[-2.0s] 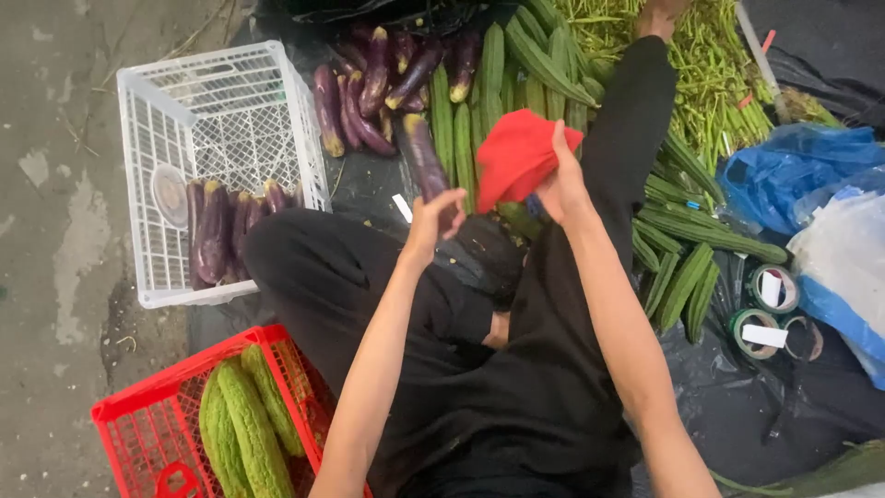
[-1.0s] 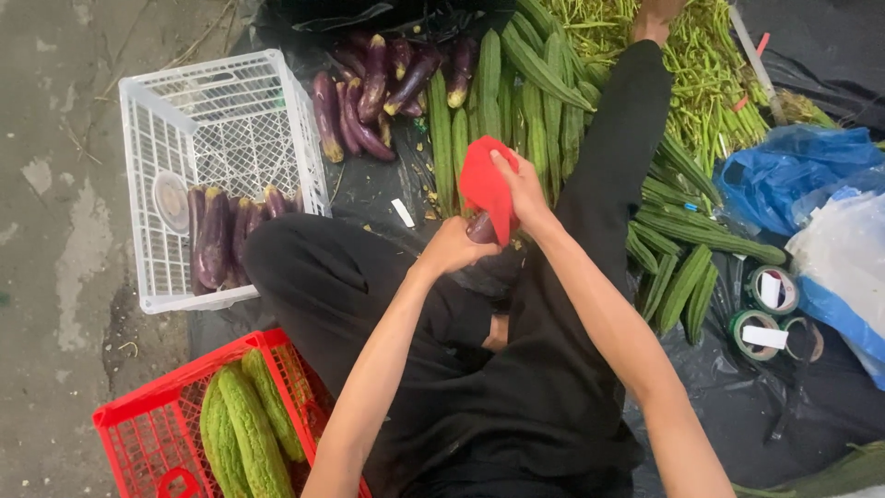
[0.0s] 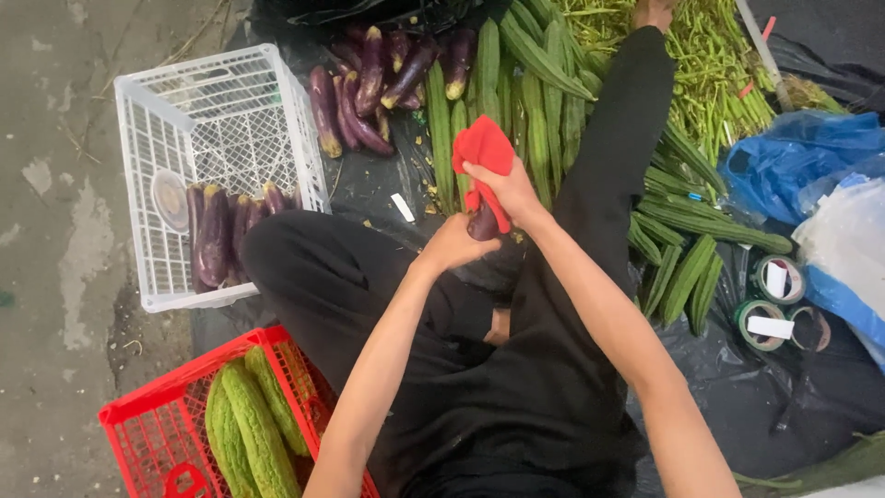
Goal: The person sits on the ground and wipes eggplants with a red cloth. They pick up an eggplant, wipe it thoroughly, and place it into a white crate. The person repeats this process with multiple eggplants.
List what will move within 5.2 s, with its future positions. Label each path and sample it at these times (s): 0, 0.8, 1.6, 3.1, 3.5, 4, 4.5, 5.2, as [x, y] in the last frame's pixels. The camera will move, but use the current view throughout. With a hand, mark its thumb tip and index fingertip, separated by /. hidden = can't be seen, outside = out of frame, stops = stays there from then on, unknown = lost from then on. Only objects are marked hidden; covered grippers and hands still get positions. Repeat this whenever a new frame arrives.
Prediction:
purple eggplant: [484, 220] [486, 214] [488, 190] [479, 198] [461, 194] [490, 215] [481, 200] [504, 216]
red cloth: [484, 159] [508, 151] [514, 158] [496, 173] [483, 194] [514, 179] [501, 207] [502, 173]
left hand: [504, 243]/[479, 246] [500, 240]/[472, 243] [498, 230]/[474, 228] [495, 244]/[480, 245] [439, 185]/[465, 243] [480, 204]/[472, 265] [459, 193]/[468, 253] [490, 233]/[466, 236]
right hand: [464, 164]/[476, 166] [482, 149]/[520, 121] [548, 119]/[507, 121] [479, 165]/[498, 188] [463, 194]/[494, 195] [500, 147]/[518, 185] [479, 211]/[514, 210] [568, 143]/[510, 160]

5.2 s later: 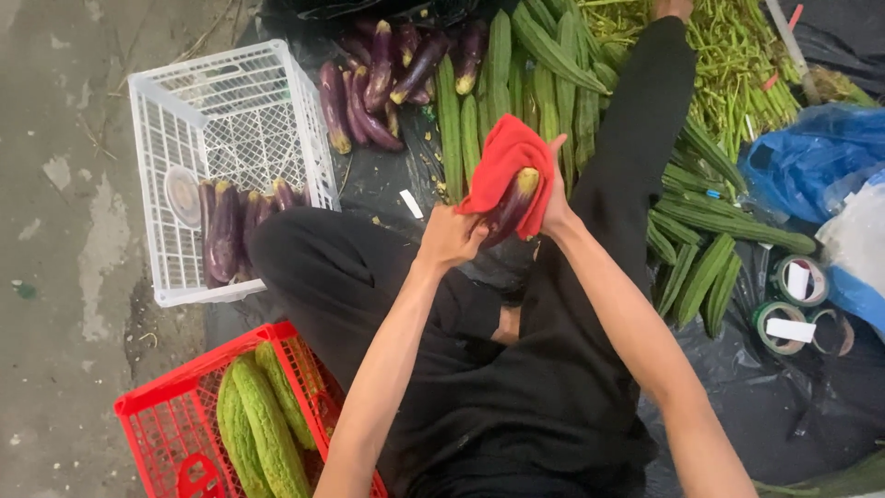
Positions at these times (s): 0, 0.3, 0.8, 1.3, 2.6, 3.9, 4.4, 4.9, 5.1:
purple eggplant: [509, 208] [503, 200] [492, 202] [493, 219] [503, 203] [494, 183] [488, 181] [482, 200] [484, 203]
red cloth: [507, 163] [508, 154] [516, 153] [520, 175] [521, 152] [542, 133] [505, 162] [494, 162] [497, 167]
left hand: [495, 225]/[471, 228] [474, 202]/[466, 229] [452, 188]/[510, 224] [463, 206]/[479, 258] [524, 213]/[498, 248] [497, 218]/[467, 214] [514, 225]/[491, 222] [499, 218]/[472, 218] [501, 219]/[474, 216]
right hand: [576, 132]/[516, 149] [550, 124]/[509, 134] [574, 140]/[506, 140] [547, 169]/[505, 167] [511, 160]/[515, 144] [536, 136]/[558, 107] [490, 170]/[511, 147] [473, 170]/[488, 146] [475, 160]/[489, 141]

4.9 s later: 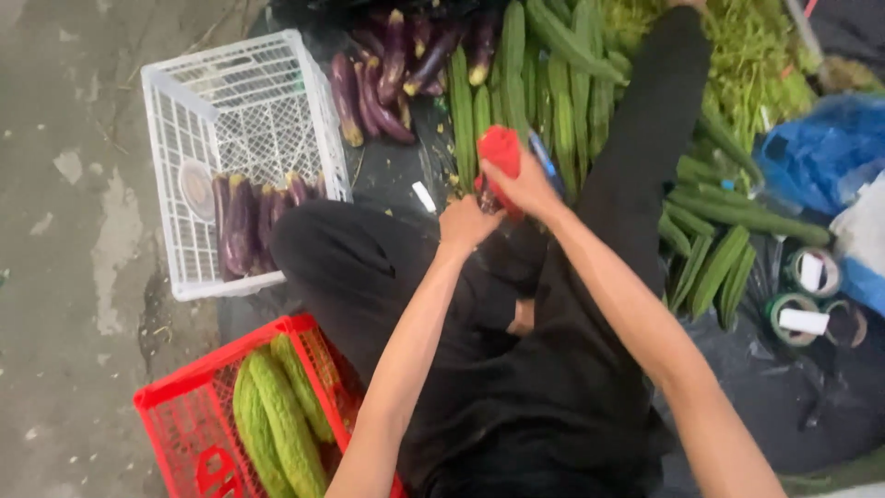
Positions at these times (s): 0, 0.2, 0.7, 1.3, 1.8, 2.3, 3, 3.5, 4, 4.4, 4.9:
purple eggplant: [488, 196] [491, 199] [507, 185] [494, 207] [499, 203] [532, 218] [518, 185] [520, 182] [516, 190] [519, 203] [516, 197]
red cloth: [501, 158] [503, 162] [521, 146] [500, 164] [503, 161] [554, 176] [540, 146] [543, 146] [546, 172] [556, 192] [554, 187]
left hand: [506, 213]/[478, 214] [507, 215]/[480, 212] [534, 200]/[524, 205] [513, 202]/[505, 208] [516, 216]/[509, 220] [543, 243]/[528, 220] [530, 209]/[510, 199] [532, 205]/[512, 197] [512, 216]/[493, 198] [507, 225]/[492, 208] [506, 218]/[488, 199]
right hand: [479, 165]/[495, 141] [482, 156]/[496, 136] [503, 139]/[511, 136] [481, 194]/[482, 170] [480, 174]/[490, 135] [522, 165]/[548, 178] [508, 134]/[519, 118] [508, 123]/[516, 117] [526, 148]/[517, 142] [527, 169]/[531, 164] [529, 164]/[536, 157]

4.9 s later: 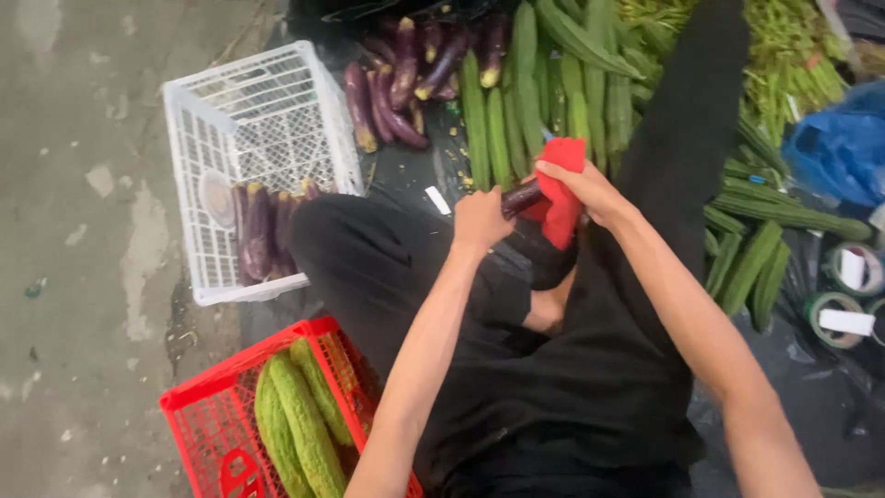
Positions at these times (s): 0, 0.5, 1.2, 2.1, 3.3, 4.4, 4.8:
purple eggplant: [523, 198] [521, 203] [505, 280] [516, 280] [526, 278] [503, 245] [546, 282]
red cloth: [560, 187] [549, 180] [505, 224] [521, 226] [534, 234] [483, 179] [479, 209]
left hand: [512, 219]/[494, 200] [515, 225]/[499, 212] [519, 266]/[516, 276] [533, 269]/[532, 279] [547, 292]/[538, 282] [514, 219]/[516, 228] [554, 253]/[548, 258]
right hand: [533, 164]/[541, 157] [542, 153]/[540, 152] [478, 206]/[486, 209] [499, 204]/[508, 212] [492, 236]/[509, 204] [446, 185]/[448, 169] [447, 228]/[456, 171]

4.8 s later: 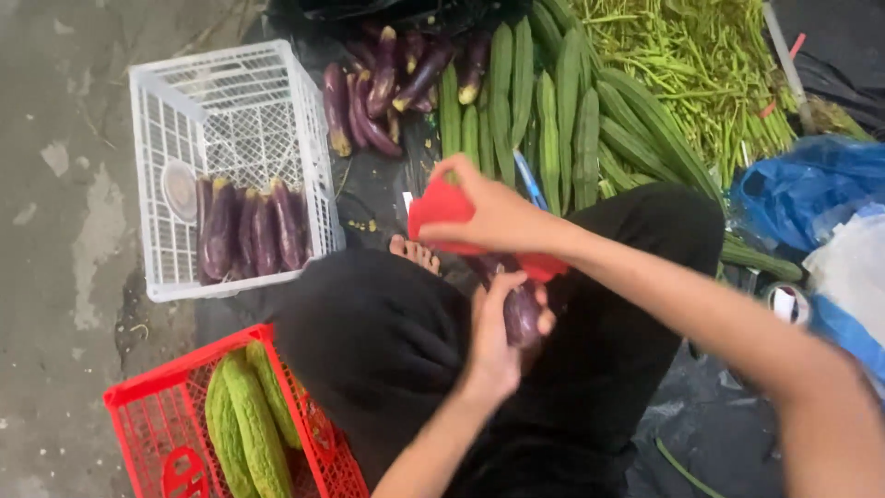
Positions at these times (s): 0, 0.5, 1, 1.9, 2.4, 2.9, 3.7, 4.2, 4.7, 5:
purple eggplant: [514, 297] [493, 253] [483, 271] [485, 267] [486, 273] [489, 274] [498, 221] [567, 269] [584, 279] [545, 287]
red cloth: [454, 221] [502, 220] [494, 219] [497, 220] [495, 219] [500, 225] [525, 190] [552, 217] [563, 223] [529, 229]
left hand: [524, 270]/[519, 274] [520, 269]/[501, 274] [483, 240]/[493, 271] [496, 246]/[496, 263] [487, 240]/[495, 260] [482, 234]/[503, 277] [524, 241]/[491, 216] [597, 303]/[557, 258] [623, 311]/[575, 277] [581, 350]/[525, 279]
right hand: [419, 239]/[434, 181] [491, 190]/[498, 199] [481, 202]/[489, 199] [479, 208]/[487, 193] [476, 208]/[488, 192] [478, 215]/[489, 204] [519, 154]/[517, 167] [556, 197]/[537, 206] [566, 205]/[543, 216] [529, 206]/[517, 217]

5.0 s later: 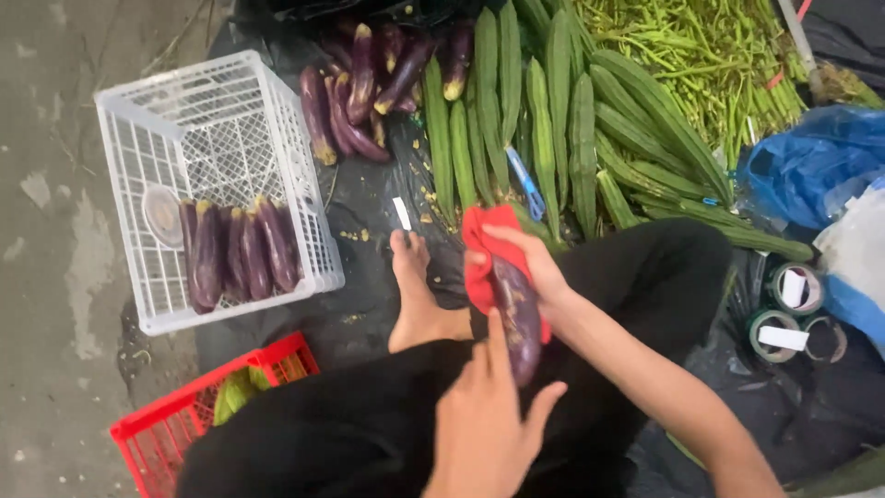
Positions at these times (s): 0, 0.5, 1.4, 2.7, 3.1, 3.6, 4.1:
purple eggplant: [516, 315] [477, 283] [469, 285] [441, 279] [451, 278] [451, 280] [449, 285]
red cloth: [494, 253] [474, 246] [473, 251] [458, 230] [465, 228] [462, 229] [472, 237]
left hand: [556, 387]/[491, 314] [489, 320]/[462, 284] [490, 310]/[492, 317] [426, 253]/[459, 283] [440, 255]/[466, 286] [439, 259]/[464, 286] [434, 263]/[460, 304]
right hand: [492, 229]/[480, 241] [470, 215]/[467, 225] [484, 228]/[472, 233] [452, 245]/[454, 221] [456, 235]/[462, 220] [455, 241]/[461, 223] [467, 236]/[470, 216]

